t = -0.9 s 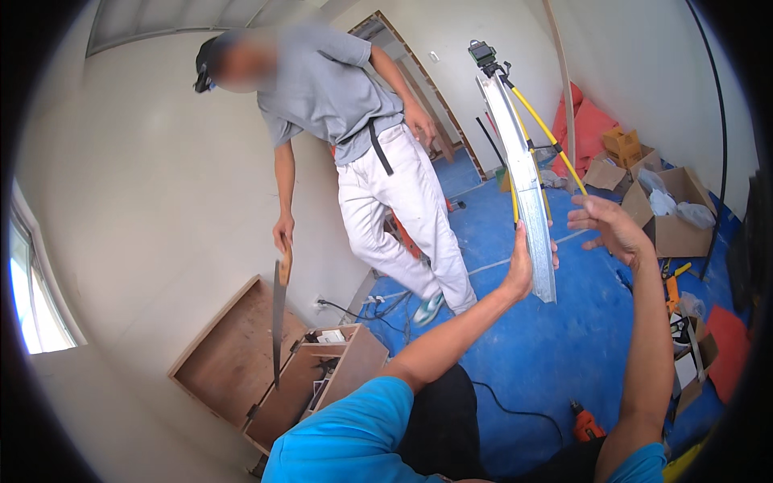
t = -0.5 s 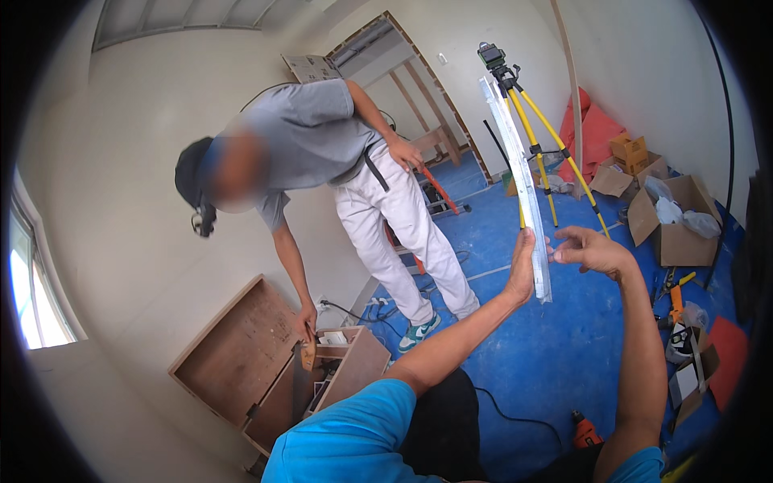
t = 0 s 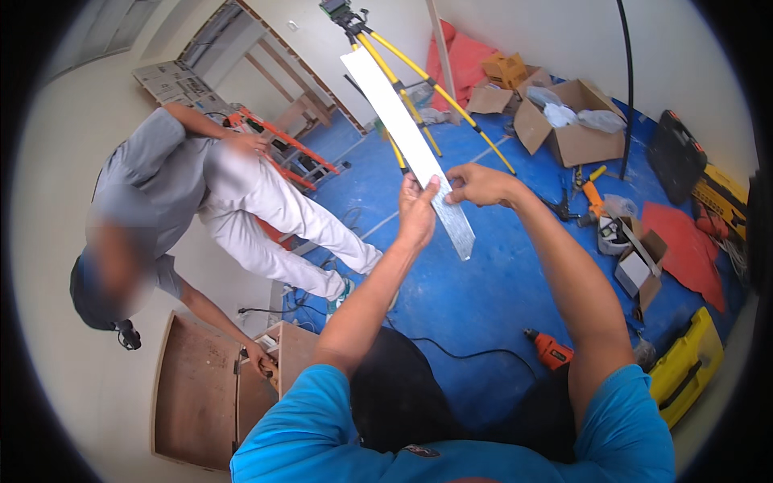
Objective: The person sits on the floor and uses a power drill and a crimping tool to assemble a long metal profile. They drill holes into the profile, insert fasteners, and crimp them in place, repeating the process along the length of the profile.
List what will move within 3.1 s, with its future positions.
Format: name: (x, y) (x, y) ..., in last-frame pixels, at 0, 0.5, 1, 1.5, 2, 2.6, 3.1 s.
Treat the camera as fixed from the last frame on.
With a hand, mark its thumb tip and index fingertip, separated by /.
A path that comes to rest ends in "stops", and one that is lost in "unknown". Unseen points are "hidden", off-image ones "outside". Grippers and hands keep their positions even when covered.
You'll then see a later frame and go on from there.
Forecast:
silver metal profile piece: (409, 147) (425, 159) (480, 177) (470, 175) (232, 144) (195, 118) (165, 68)
left hand: (434, 178)/(427, 171) (430, 195)/(420, 186) (450, 220)/(446, 207) (408, 206)/(411, 191) (233, 175)/(226, 167) (199, 137)/(186, 121) (470, 277)/(474, 259)
right hand: (447, 202)/(444, 187) (447, 130)/(459, 115) (474, 107)/(468, 112) (485, 114)/(478, 121) (508, 110)/(506, 126) (507, 84)/(493, 70) (448, 310)/(412, 295)

